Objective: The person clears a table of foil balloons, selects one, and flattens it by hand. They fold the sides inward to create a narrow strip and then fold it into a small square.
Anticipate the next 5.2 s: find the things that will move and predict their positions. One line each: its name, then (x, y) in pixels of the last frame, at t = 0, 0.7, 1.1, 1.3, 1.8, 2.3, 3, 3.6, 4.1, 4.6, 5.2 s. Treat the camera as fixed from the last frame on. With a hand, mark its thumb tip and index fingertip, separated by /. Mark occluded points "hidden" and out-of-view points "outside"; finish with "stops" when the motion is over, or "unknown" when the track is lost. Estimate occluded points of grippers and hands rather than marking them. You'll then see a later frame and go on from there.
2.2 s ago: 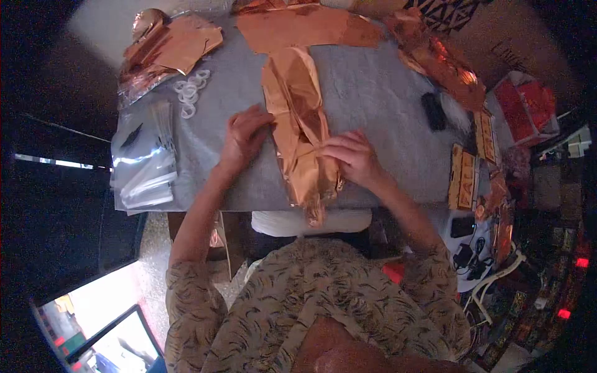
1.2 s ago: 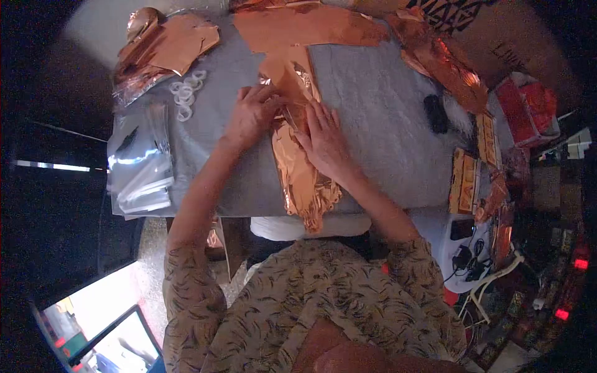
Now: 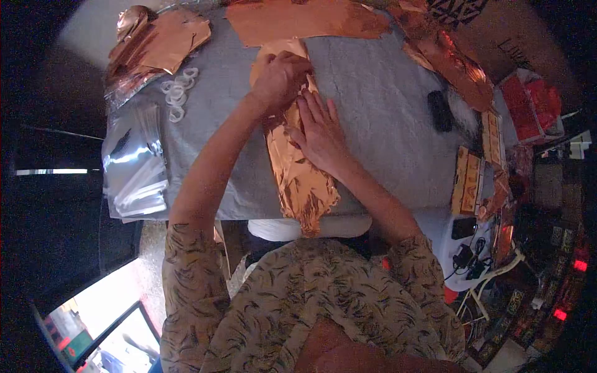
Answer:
left hand: (302, 81)/(308, 71) (310, 79)/(306, 64) (257, 61)/(256, 49) (263, 80)/(265, 65) (301, 104)/(310, 83) (256, 77)/(253, 73) (253, 74)/(246, 80) (259, 58)/(268, 58) (275, 62)/(273, 57) (264, 71)/(261, 51) (273, 75)/(275, 51)
right hand: (288, 129)/(303, 98) (293, 132)/(300, 102) (300, 137)/(302, 108) (298, 139)/(302, 109) (297, 137)/(304, 106) (295, 138)/(306, 105) (295, 139)/(307, 104) (291, 143)/(308, 101) (288, 145)/(302, 101) (289, 146)/(289, 110) (291, 147)/(287, 117)

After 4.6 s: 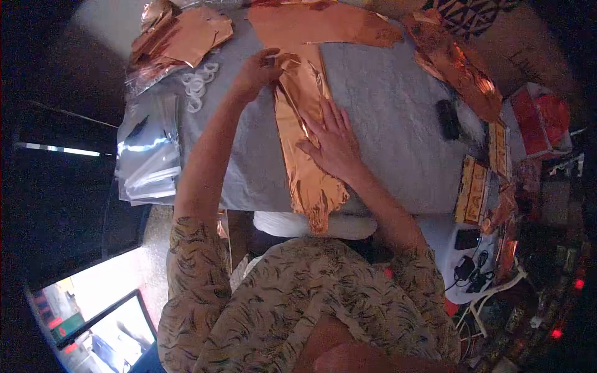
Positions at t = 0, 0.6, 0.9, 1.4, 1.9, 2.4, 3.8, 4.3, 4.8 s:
left hand: (282, 71)/(280, 52) (291, 75)/(294, 52) (312, 106)/(318, 79) (277, 77)/(265, 73) (275, 73)/(265, 78) (276, 62)/(276, 67) (283, 55)/(288, 63) (287, 55)/(289, 67) (300, 98)/(296, 98)

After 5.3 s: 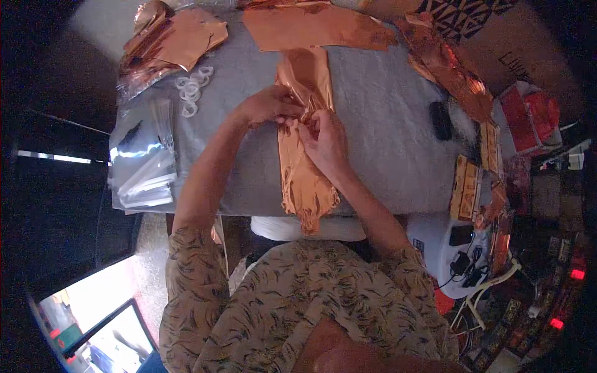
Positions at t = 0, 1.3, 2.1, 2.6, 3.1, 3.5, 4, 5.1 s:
left hand: (303, 107)/(300, 108) (306, 123)/(304, 118) (311, 121)/(306, 124) (314, 123)/(306, 126) (314, 122)/(309, 118) (290, 71)/(279, 68) (315, 68)/(290, 78) (307, 89)/(314, 72)
right hand: (299, 126)/(314, 120) (296, 130)/(316, 125) (310, 126)/(320, 124) (314, 126)/(321, 126) (312, 128)/(323, 127) (315, 127)/(323, 127) (314, 129)/(323, 128) (305, 132)/(308, 116)

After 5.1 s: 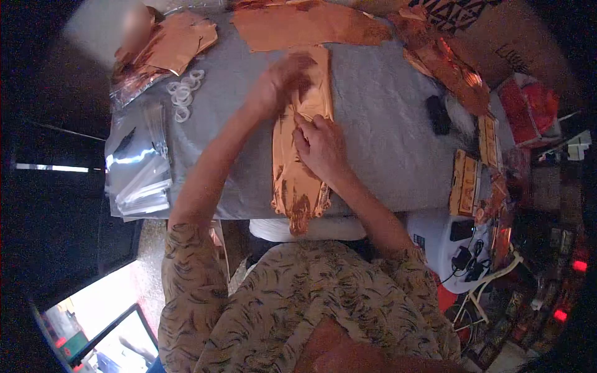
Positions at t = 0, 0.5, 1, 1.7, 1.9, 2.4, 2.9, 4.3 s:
copper foil balloon: (299, 138) (299, 137) (304, 138) (309, 141) (313, 138) (312, 137) (315, 137) (308, 97)
left hand: (298, 88)/(304, 71) (317, 111)/(324, 100) (321, 111)/(324, 98) (323, 107)/(325, 93) (325, 107)/(326, 92) (322, 105)/(327, 92) (304, 126)/(319, 111) (288, 124)/(292, 125)
right hand: (298, 132)/(300, 116) (300, 136)/(300, 123) (333, 122)/(330, 111) (307, 174)/(306, 138) (322, 186)/(312, 161) (350, 130)/(334, 126) (356, 132)/(334, 128) (339, 134)/(336, 124)

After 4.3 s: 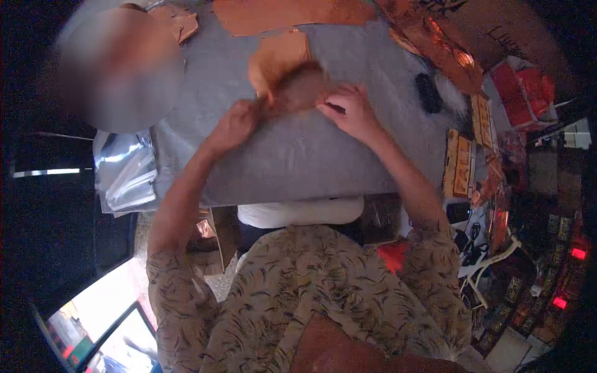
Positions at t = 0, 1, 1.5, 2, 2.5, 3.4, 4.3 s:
copper foil balloon: (287, 76) (289, 78) (291, 81) (283, 86) stops
left hand: (267, 105)/(272, 106) (270, 98)/(272, 103) (270, 113)/(264, 110) (265, 121)/(262, 115) (266, 127)/(257, 125) (263, 127)/(257, 126) (282, 126)/(273, 91)
right hand: (322, 113)/(318, 103) (315, 118)/(323, 113) (315, 119)/(324, 113) (314, 122)/(321, 118) (313, 125)/(321, 122) (279, 97)/(292, 70) unknown

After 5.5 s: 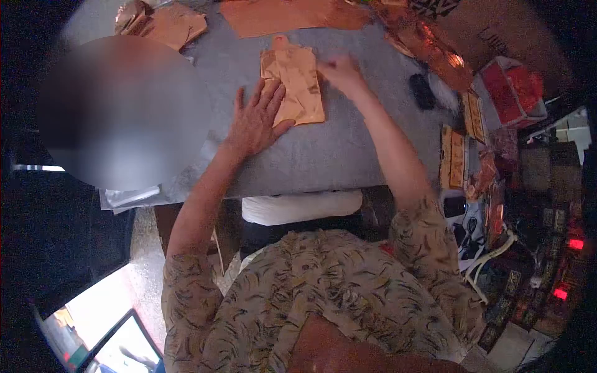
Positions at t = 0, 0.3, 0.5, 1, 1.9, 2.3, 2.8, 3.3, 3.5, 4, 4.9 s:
copper foil balloon: (292, 84) (292, 84) (292, 85) (293, 84) (293, 84) (293, 84) (288, 69) (318, 120) (320, 120) (317, 121) (312, 122)
left hand: (290, 121)/(280, 88) (291, 121)/(281, 88) (291, 121)/(281, 88) (290, 121)/(281, 88) (291, 121)/(281, 86) (291, 121)/(280, 86) (281, 113)/(264, 73) (261, 95)/(264, 72) (262, 89)/(268, 74) (308, 97)/(314, 76) (268, 78)/(270, 67)
right hand: (311, 68)/(324, 67) (321, 99)/(326, 110) (322, 116)/(326, 122) (328, 124)/(329, 119) (300, 68)/(315, 50) (309, 62)/(320, 57) (307, 57)/(313, 58) (352, 128)/(346, 121) (350, 107)/(352, 87) (314, 100)/(330, 74) (310, 100)/(323, 74)

